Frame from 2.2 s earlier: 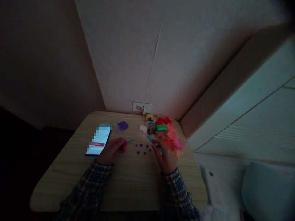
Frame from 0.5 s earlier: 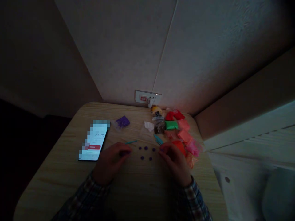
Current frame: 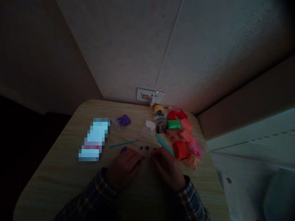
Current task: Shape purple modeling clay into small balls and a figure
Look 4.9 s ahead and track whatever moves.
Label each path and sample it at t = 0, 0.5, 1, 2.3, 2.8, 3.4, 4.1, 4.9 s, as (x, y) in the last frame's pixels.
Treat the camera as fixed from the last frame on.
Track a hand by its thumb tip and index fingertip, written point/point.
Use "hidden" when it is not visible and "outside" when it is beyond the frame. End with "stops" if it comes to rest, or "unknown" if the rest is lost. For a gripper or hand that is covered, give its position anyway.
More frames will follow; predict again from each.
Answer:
small purple clay ball: (155, 149) (155, 149) (155, 149) hidden hidden (150, 155) stops
left hand: (139, 162)/(143, 161) (140, 160)/(144, 158) (141, 163)/(144, 163) (141, 161)/(143, 160) (141, 162)/(144, 161) (131, 154)/(134, 148) (122, 149)/(130, 142) (127, 150)/(130, 144)
right hand: (154, 159)/(151, 157) (154, 157)/(148, 151) (151, 158)/(148, 159) (150, 157)/(148, 157) (149, 156)/(145, 155) (157, 154)/(152, 151) (160, 150)/(156, 147) (160, 150)/(155, 148)

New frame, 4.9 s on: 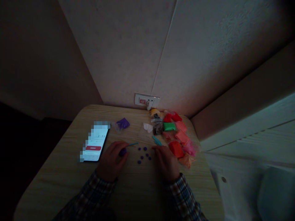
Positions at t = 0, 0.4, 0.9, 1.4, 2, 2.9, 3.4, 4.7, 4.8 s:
purple clay lump: (123, 152) (124, 152) (126, 152) (129, 153) (133, 162) (133, 161) (134, 162) (124, 159) (124, 160)
small purple clay ball: hidden hidden hidden hidden hidden hidden (141, 162) (150, 155) (151, 155)
left hand: (126, 151)/(129, 145) (127, 152)/(130, 147) (129, 153)/(131, 147) (130, 154)/(135, 148) (136, 163)/(136, 161) (137, 165)/(142, 159) (138, 166)/(136, 161) (128, 155)/(129, 154) (127, 156)/(129, 155)
right hand: (157, 151)/(152, 149) (155, 151)/(152, 150) (154, 152)/(151, 150) (154, 153)/(151, 148) (139, 165)/(136, 161) (142, 165)/(138, 166) (143, 163)/(143, 163) (152, 156)/(150, 156) (154, 155)/(151, 154)

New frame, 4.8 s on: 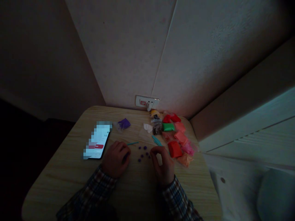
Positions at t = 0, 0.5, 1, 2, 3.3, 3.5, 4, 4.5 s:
left hand: (128, 155)/(130, 154) (125, 151)/(126, 137) (120, 141)/(132, 130) (118, 138)/(137, 131) (124, 137)/(146, 134) (123, 135)/(146, 134) (127, 137)/(150, 137) (127, 138)/(147, 133)
right hand: (153, 153)/(151, 152) (148, 158)/(144, 154) outside/(109, 174) (118, 220)/(121, 168) (124, 217)/(120, 174) (122, 213)/(118, 172) (126, 203)/(121, 169) (127, 201)/(121, 172)

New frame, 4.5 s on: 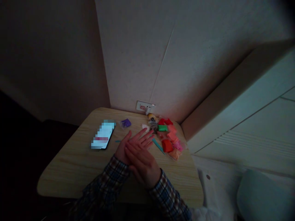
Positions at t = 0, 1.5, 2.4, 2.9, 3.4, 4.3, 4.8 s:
left hand: (131, 129)/(146, 127) (136, 131)/(149, 129) (138, 132)/(150, 131) unknown
right hand: (131, 166)/(127, 149) (136, 163)/(128, 150) (137, 161)/(129, 148) (143, 148)/(139, 139) (145, 150)/(144, 139) (157, 149)/(151, 145) (141, 152)/(138, 144)

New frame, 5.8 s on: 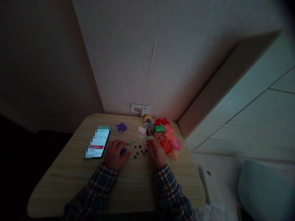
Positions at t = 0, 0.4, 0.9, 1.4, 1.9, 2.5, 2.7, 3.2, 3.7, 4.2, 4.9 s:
purple clay lump: (123, 152) (124, 151) (123, 148) (127, 144) (131, 150) (131, 151) (130, 151) (129, 151) (129, 152) (130, 152) (121, 152)
small purple clay piece: hidden hidden hidden hidden hidden hidden hidden hidden hidden (136, 153) (147, 147)
left hand: (129, 151)/(128, 144) (125, 152)/(127, 148) (125, 149)/(127, 144) (129, 148)/(131, 142) (135, 154)/(134, 146) (135, 154)/(135, 148) (134, 154)/(136, 149) (134, 154)/(136, 151) (135, 155)/(136, 153) (135, 155)/(135, 153) (128, 150)/(130, 148)
right hand: (149, 143)/(146, 143) (147, 145)/(145, 144) (145, 148)/(144, 146) (152, 143)/(149, 142) (134, 156)/(133, 152) (136, 155)/(135, 155) (136, 155)/(136, 157) (137, 154)/(134, 152) (139, 154)/(136, 154) (137, 155)/(136, 155) (148, 146)/(145, 144)

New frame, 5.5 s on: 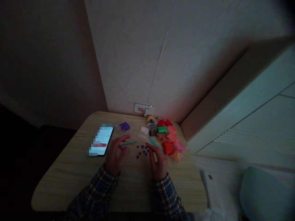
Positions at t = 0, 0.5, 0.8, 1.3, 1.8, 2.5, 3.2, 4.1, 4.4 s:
left hand: (128, 146)/(129, 136) (128, 140)/(137, 135) (129, 139)/(139, 134) (129, 137)/(144, 134) (129, 136)/(145, 133) (130, 136)/(147, 135) (128, 135)/(144, 132) stops
right hand: (149, 150)/(144, 146) (122, 184)/(124, 155) (128, 181)/(128, 151) (127, 196)/(125, 157) (129, 191)/(131, 154) (126, 197)/(128, 158) (127, 192)/(127, 158) (132, 184)/(129, 158) (131, 185)/(128, 159)

